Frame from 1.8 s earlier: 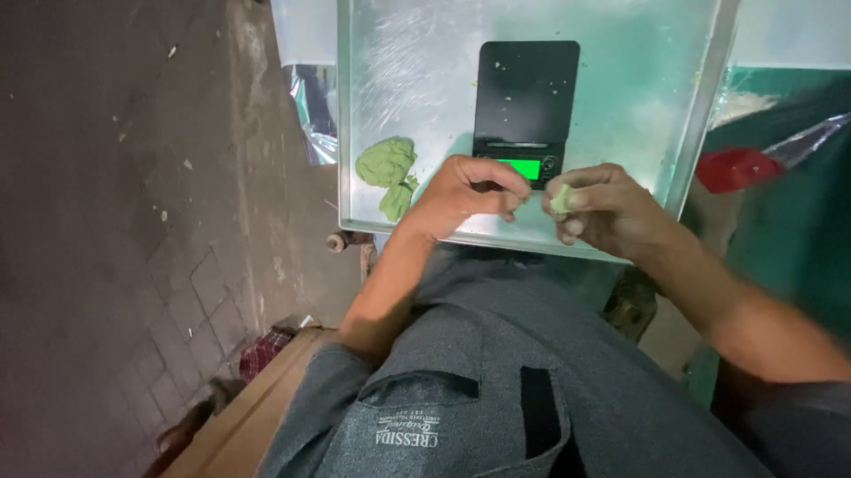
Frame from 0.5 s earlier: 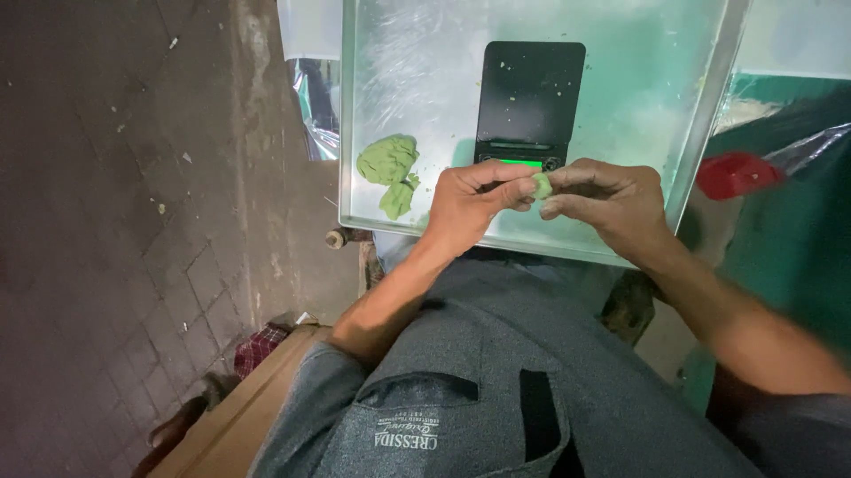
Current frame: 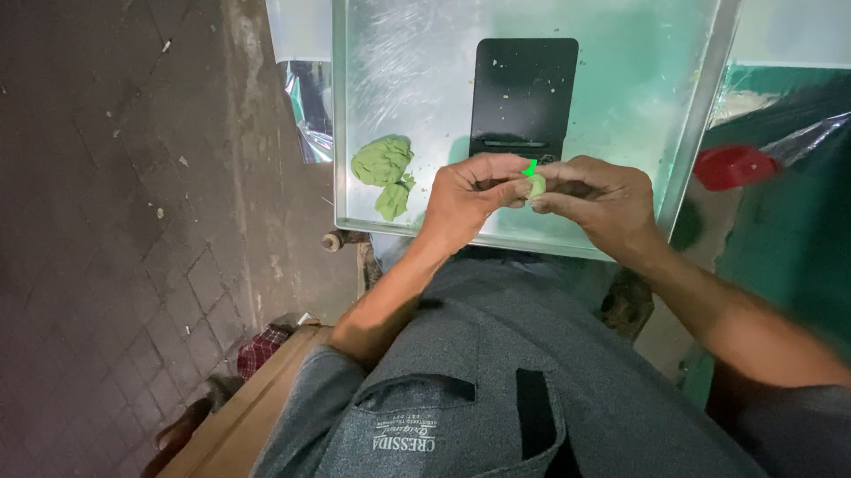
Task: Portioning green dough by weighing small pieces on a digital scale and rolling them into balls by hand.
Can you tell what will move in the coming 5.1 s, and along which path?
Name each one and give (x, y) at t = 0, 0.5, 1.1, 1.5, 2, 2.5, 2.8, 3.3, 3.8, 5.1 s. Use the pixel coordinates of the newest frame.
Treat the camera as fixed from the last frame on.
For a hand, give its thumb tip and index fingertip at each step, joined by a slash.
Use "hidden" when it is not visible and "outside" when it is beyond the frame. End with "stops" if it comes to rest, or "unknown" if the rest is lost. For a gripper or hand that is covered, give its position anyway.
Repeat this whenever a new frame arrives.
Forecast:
left hand: (527, 186)/(526, 162) (542, 185)/(536, 162) (532, 179)/(532, 160) (526, 184)/(531, 172) (539, 199)/(540, 176) (543, 204)/(546, 177) (534, 191)/(531, 169) (534, 196)/(542, 190) (530, 185)/(527, 164) (546, 190)/(556, 176)
right hand: (538, 198)/(542, 163) (535, 194)/(544, 168) (544, 187)/(553, 162) (542, 202)/(546, 159) (559, 190)/(556, 180) (560, 198)/(557, 194) (558, 189)/(557, 172) (548, 205)/(550, 176) (551, 186)/(551, 162) (536, 196)/(531, 167)

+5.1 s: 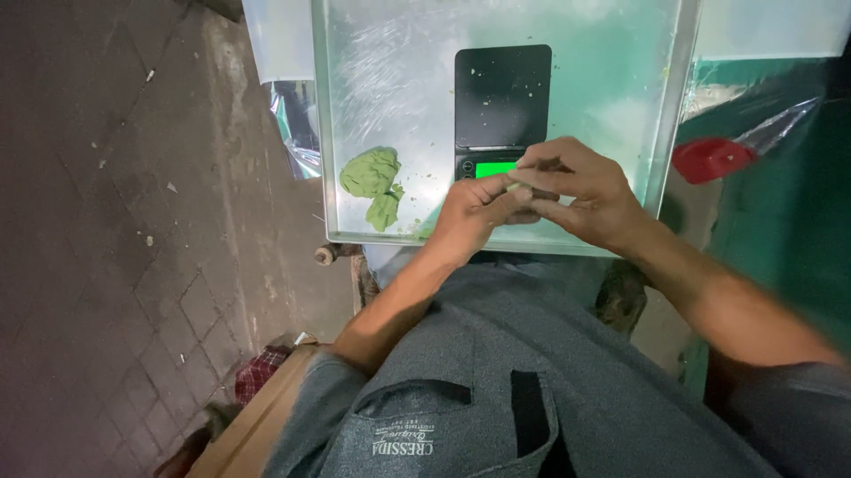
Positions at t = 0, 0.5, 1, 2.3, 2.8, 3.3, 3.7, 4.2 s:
small green dough ball: (516, 190) (520, 190) (524, 189) (542, 187) hidden hidden hidden hidden
left hand: (531, 189)/(540, 175) (531, 201)/(537, 182) (538, 188)/(549, 189) (532, 193)/(543, 183) (402, 141)/(389, 124) (398, 144)/(390, 142) (393, 136)/(387, 146) (394, 130)/(384, 166)
right hand: (522, 195)/(515, 167) (520, 207)/(516, 182) (515, 201)/(514, 169) (539, 195)/(527, 162) (573, 131)/(560, 133) (564, 138)/(559, 131) (576, 121)/(572, 106) (584, 120)/(575, 123)

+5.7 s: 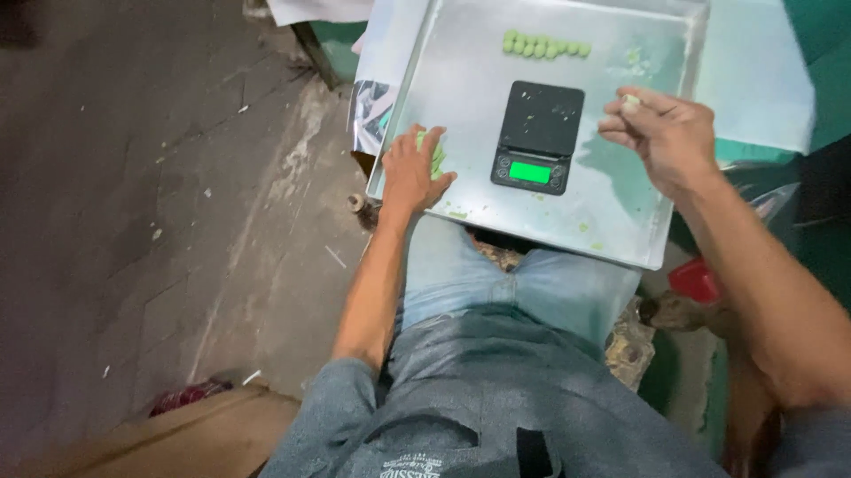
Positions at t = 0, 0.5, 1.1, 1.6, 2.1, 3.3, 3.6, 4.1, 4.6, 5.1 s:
small green dough ball: (630, 102) (585, 149) (529, 207) (519, 216) (520, 211) (509, 209) (513, 208) (511, 217) (510, 224) (517, 239)
left hand: (452, 174)/(442, 131) (468, 170)/(432, 117) (534, 229)/(522, 192) (508, 210)/(507, 201) (508, 215)/(508, 203) (499, 209)/(497, 198) (503, 213)/(498, 202) (496, 215)/(499, 211) (496, 216)/(506, 222) (511, 245)/(511, 224)
right hand: (625, 106)/(620, 93) (574, 137)/(561, 140) (529, 202)/(515, 204) (524, 207)/(515, 217) (525, 217)/(524, 202) (516, 224)/(517, 197) (524, 215)/(524, 195) (522, 222)/(523, 203) (518, 227)/(513, 206) (530, 244)/(520, 235)

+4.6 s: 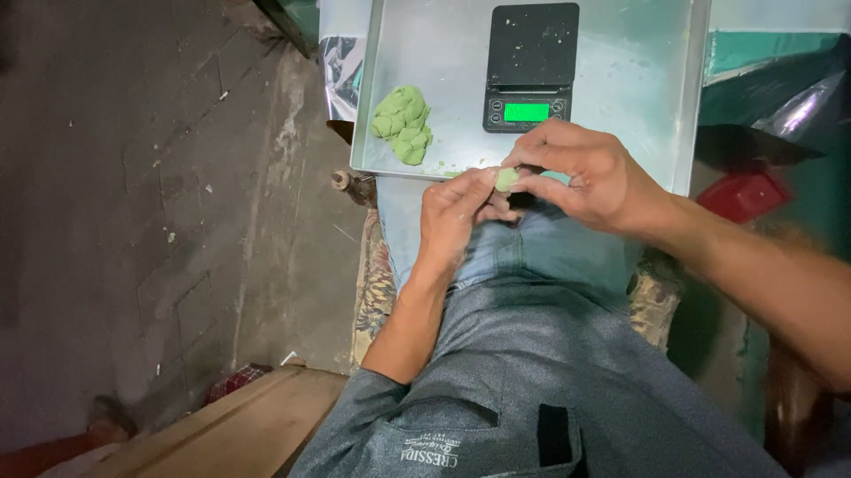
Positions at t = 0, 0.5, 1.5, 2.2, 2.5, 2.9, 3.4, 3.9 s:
small green dough ball: (505, 179) (516, 196) (510, 184) (509, 178) (511, 175) (505, 170) (506, 163) (504, 171)
left hand: (491, 173)/(503, 177) (509, 204)/(507, 179) (497, 185)/(506, 187) (508, 182)/(517, 173) (509, 176)/(513, 163) (504, 171)/(507, 160) (500, 171)/(506, 149) (499, 168)/(515, 165)
right hand: (513, 182)/(505, 159) (530, 199)/(519, 190) (508, 199)/(506, 175) (508, 183)/(504, 171) (507, 183)/(495, 169) (502, 191)/(490, 155) (505, 176)/(496, 151) (502, 183)/(492, 159)

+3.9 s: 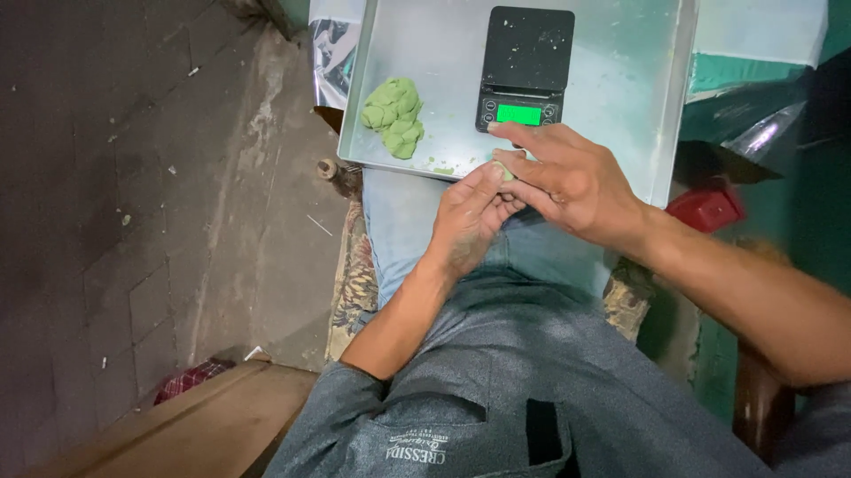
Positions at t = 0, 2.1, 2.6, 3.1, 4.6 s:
left hand: (497, 169)/(513, 166) (571, 170)/(583, 175) (499, 178)/(543, 93) (511, 204)/(522, 139) (492, 149)/(495, 91)
right hand: (503, 183)/(495, 158) (633, 259)/(625, 147) (539, 217)/(548, 122) (528, 135)/(535, 59) (531, 137)/(530, 72)

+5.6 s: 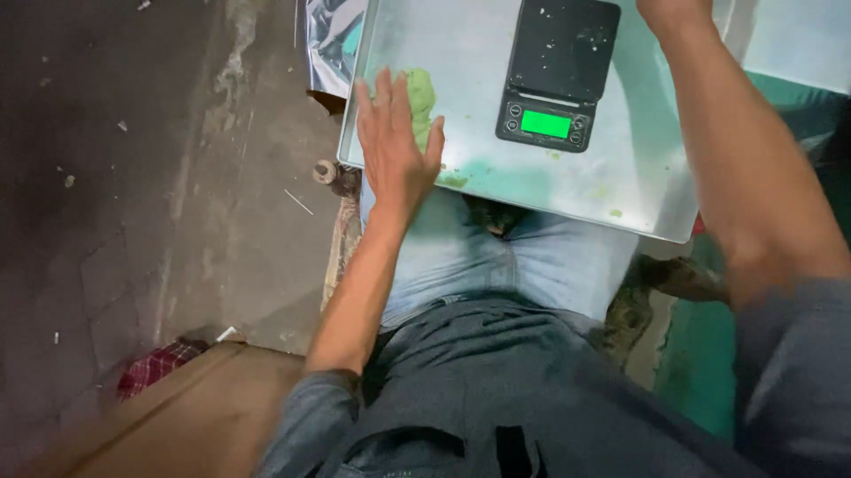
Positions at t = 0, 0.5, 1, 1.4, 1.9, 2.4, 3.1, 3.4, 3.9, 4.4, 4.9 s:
small irregular green dough piece: hidden hidden hidden hidden hidden hidden hidden hidden (528, 96) (547, 77) (528, 99)
left hand: (438, 119)/(401, 75) (430, 121)/(401, 77) (436, 131)/(387, 76) (425, 129)/(396, 82) (421, 131)/(401, 85) (425, 127)/(401, 84) (422, 132)/(406, 83) (418, 136)/(407, 86) (422, 131)/(409, 84) (423, 135)/(406, 84) (456, 129)/(471, 101)

